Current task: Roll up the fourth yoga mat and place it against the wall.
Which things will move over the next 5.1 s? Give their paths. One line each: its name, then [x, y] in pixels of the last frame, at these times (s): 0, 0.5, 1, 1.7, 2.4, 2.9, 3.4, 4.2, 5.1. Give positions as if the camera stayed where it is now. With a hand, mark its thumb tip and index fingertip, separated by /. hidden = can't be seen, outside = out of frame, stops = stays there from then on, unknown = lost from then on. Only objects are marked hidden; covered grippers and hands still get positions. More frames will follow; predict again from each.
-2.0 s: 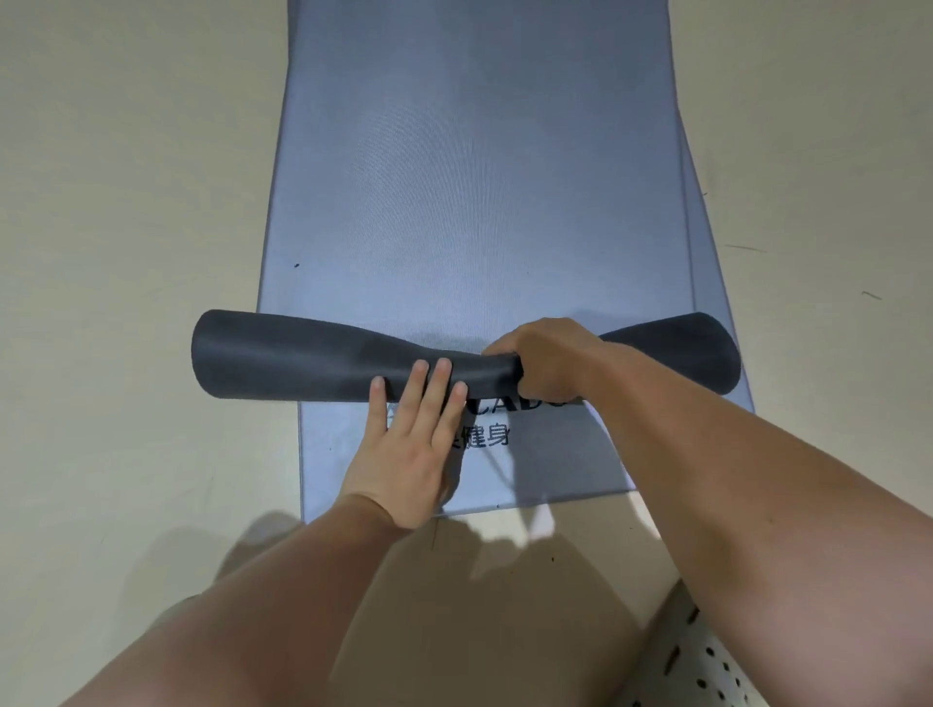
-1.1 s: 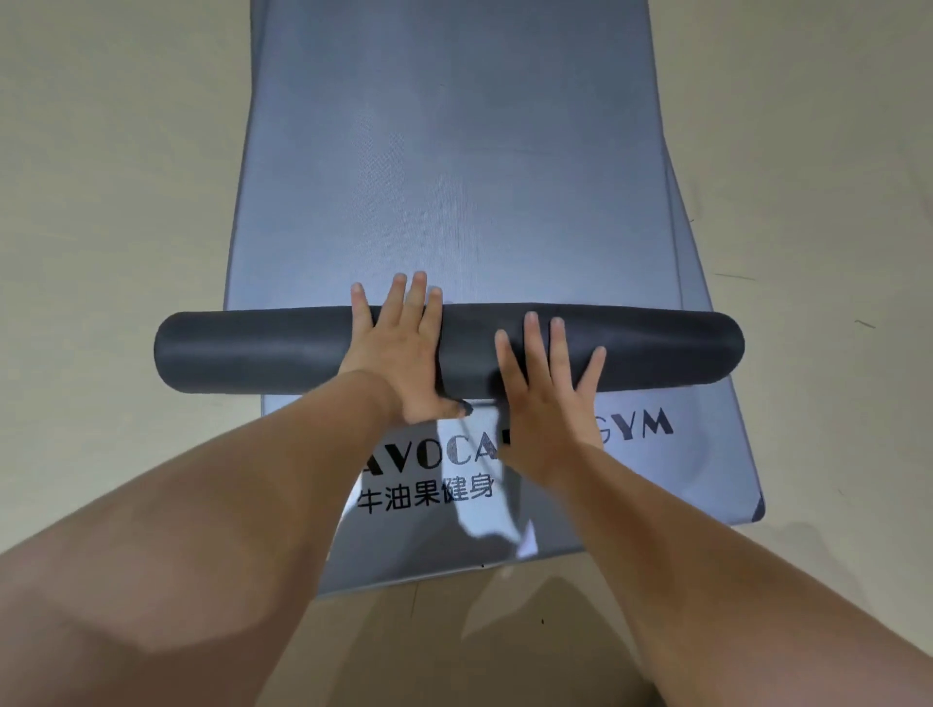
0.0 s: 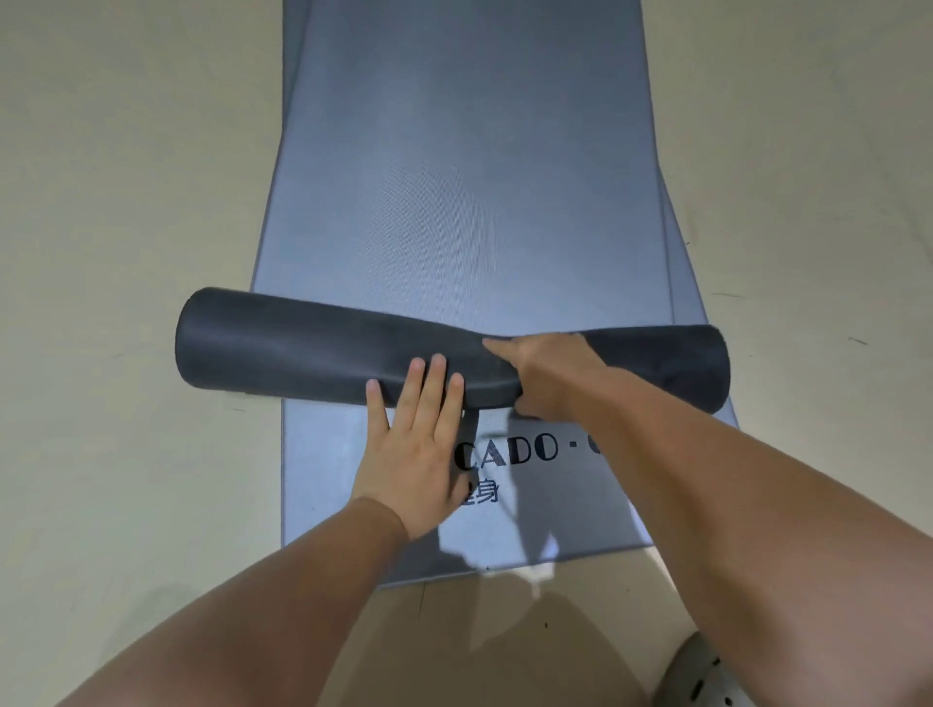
blue-grey yoga mat with black underside: [464, 270] [462, 312] [465, 272] [469, 221] [469, 287] [467, 308] [473, 269] [482, 210] [460, 314]
left hand: [468, 471]/[445, 373] [476, 507]/[456, 392] [494, 420]/[472, 286] [472, 369]/[451, 241] [444, 434]/[439, 342] [451, 495]/[437, 384] [480, 429]/[459, 293] [481, 363]/[466, 231] [491, 485]/[455, 361]
right hand: [525, 394]/[484, 332] [527, 451]/[492, 399] [491, 460]/[524, 358] [508, 375]/[511, 262] [517, 420]/[480, 345] [507, 452]/[498, 348] [517, 470]/[534, 367] [527, 345]/[524, 235] [555, 436]/[487, 362]

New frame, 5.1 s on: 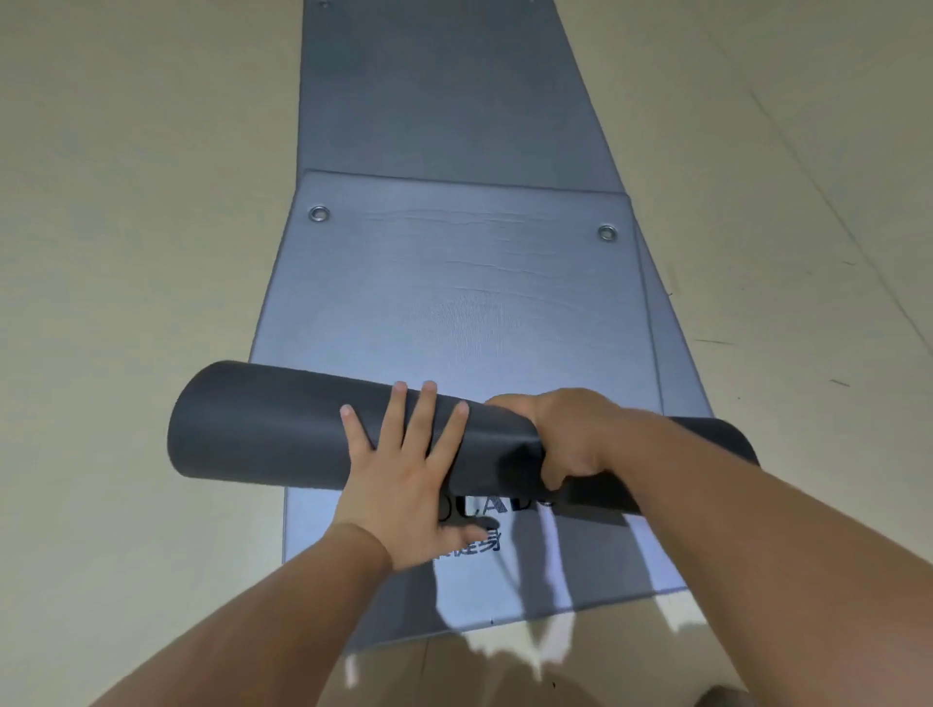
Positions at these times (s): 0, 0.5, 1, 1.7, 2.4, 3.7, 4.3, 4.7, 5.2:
blue-grey yoga mat with black underside: [459, 364] [457, 371] [453, 371] [441, 375] [414, 334] [418, 419] [408, 390] [412, 354] [416, 309]
left hand: [493, 530]/[455, 408] [451, 490]/[447, 383] [458, 490]/[434, 388] [481, 501]/[447, 370] [464, 424]/[428, 323] [401, 523]/[408, 381] [423, 466]/[411, 324] [439, 439]/[408, 328] [424, 360]/[407, 246]
right hand: [553, 480]/[486, 409] [533, 505]/[517, 375] [541, 459]/[492, 375] [597, 354]/[663, 337] [488, 458]/[498, 322] [504, 493]/[449, 415] [468, 457]/[475, 359] [480, 419]/[471, 286] [478, 357]/[440, 252]

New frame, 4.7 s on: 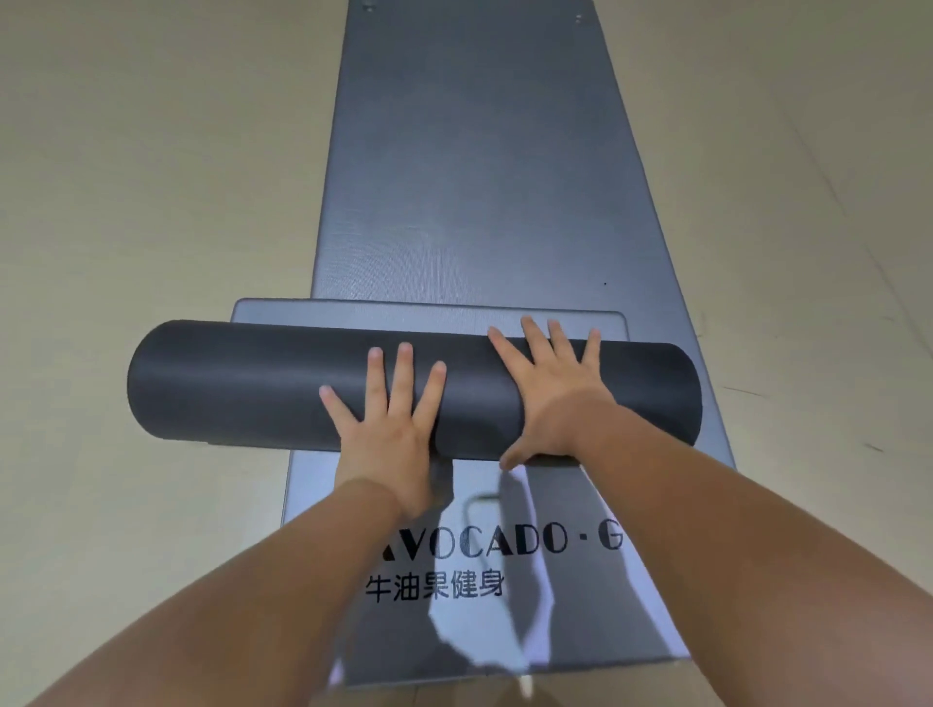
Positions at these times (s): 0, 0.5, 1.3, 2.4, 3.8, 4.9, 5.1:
blue-grey yoga mat with black underside: [430, 382] [437, 325] [396, 442] [426, 477] hidden hidden hidden
left hand: [450, 474]/[429, 357] [441, 388]/[434, 266] [440, 446]/[442, 383] [416, 428]/[388, 422] unknown
right hand: [494, 458]/[498, 316] [497, 390]/[468, 276] [435, 518]/[469, 411] [421, 469]/[438, 416] unknown

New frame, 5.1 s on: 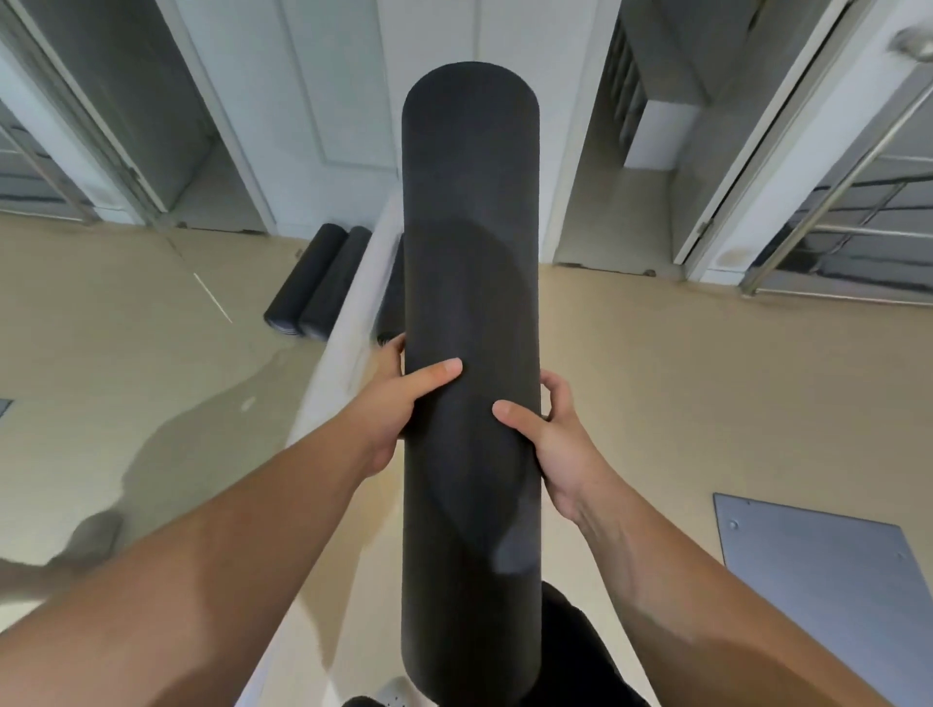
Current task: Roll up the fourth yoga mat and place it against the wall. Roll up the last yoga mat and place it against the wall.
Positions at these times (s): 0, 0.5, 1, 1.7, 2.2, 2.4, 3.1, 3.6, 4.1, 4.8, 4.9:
blue-grey yoga mat with black underside: [471, 391] [411, 345] [406, 417] [390, 429] [378, 417] [370, 411] [368, 400] stops
left hand: [460, 361]/[425, 332] [410, 313]/[386, 304] [402, 400]/[391, 398] [373, 417]/[369, 409] [381, 443]/[362, 423] [367, 438]/[354, 417] [390, 403]/[382, 379] [508, 281]/[502, 269] [671, 469]/[684, 450] outside outside
right hand: [487, 410]/[520, 374] [413, 336]/[430, 327] [401, 407]/[418, 406] [377, 424]/[406, 422] [365, 413]/[396, 411] [355, 407]/[389, 404] [465, 391]/[495, 393] [565, 338]/[586, 344] [724, 624]/[777, 649] unknown

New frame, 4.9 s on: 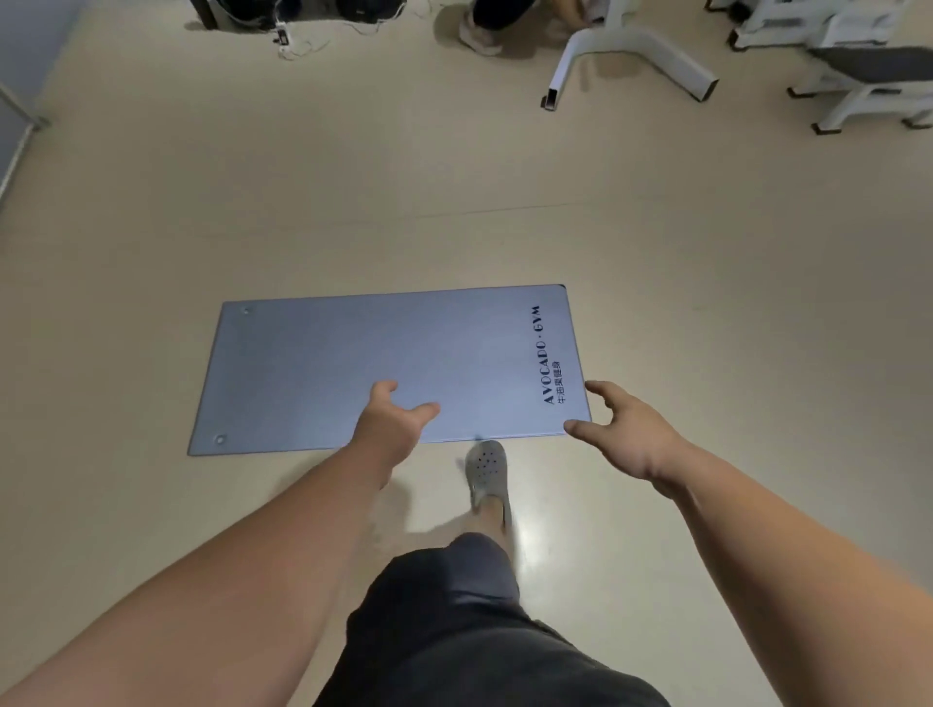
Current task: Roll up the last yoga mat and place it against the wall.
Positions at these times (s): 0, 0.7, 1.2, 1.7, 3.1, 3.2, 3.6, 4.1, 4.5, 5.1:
blue-grey AVOCADO GYM yoga mat with black corner: [391, 367] [391, 367] [391, 367] [391, 367] [455, 375] [457, 376] [461, 373] [450, 376] [442, 380] [454, 382]
left hand: [439, 399]/[396, 385] [483, 192]/[454, 202] [583, 212]/[559, 242] [588, 305]/[570, 327] [589, 374]/[562, 379] [587, 373]/[562, 380] [580, 364]/[567, 374] [547, 370]/[553, 374] [531, 374]/[535, 380] [561, 377]/[540, 374]
right hand: [566, 420]/[586, 378] [568, 165]/[561, 150] [583, 161]/[555, 162] [581, 260]/[557, 260] [568, 335]/[547, 342] [568, 334]/[550, 340] [560, 335]/[566, 329] [556, 327]/[546, 334] [564, 341]/[540, 334] [545, 337]/[525, 340]

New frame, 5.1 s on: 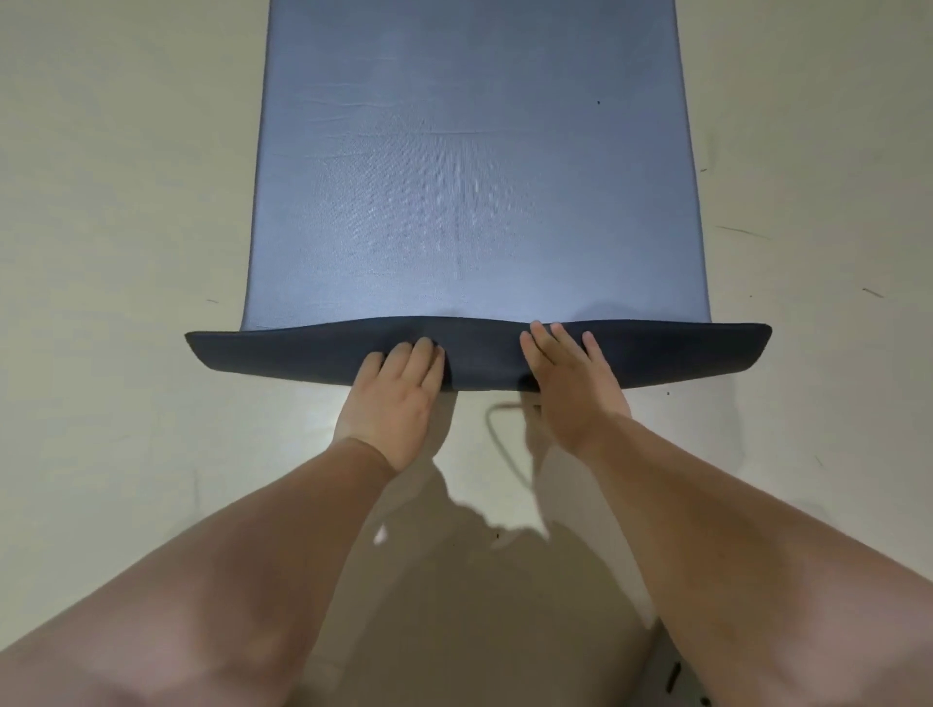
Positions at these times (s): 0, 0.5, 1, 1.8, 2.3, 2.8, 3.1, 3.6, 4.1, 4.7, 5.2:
blue-grey AVOCADO GYM yoga mat with black corner: [475, 226] [475, 235] [471, 230] [466, 253] [464, 263] [463, 255] [465, 259] [458, 241] [463, 261] [460, 231] [464, 210]
left hand: [408, 416]/[421, 355] [410, 378]/[426, 336] [396, 387]/[420, 363] [398, 360]/[403, 339] [399, 335]/[399, 315] [448, 393]/[430, 325] [450, 367]/[440, 314] [461, 429]/[441, 340] [472, 445]/[436, 333] [490, 374]/[448, 245] [449, 356]/[440, 271]
right hand: [544, 383]/[529, 319] [555, 378]/[528, 321] [558, 382]/[524, 356] [536, 368]/[532, 354] [517, 423]/[503, 346] [519, 374]/[491, 311] [527, 372]/[509, 314] [527, 367]/[495, 341] [522, 387]/[498, 355] [481, 401]/[519, 293] [476, 352]/[508, 226]

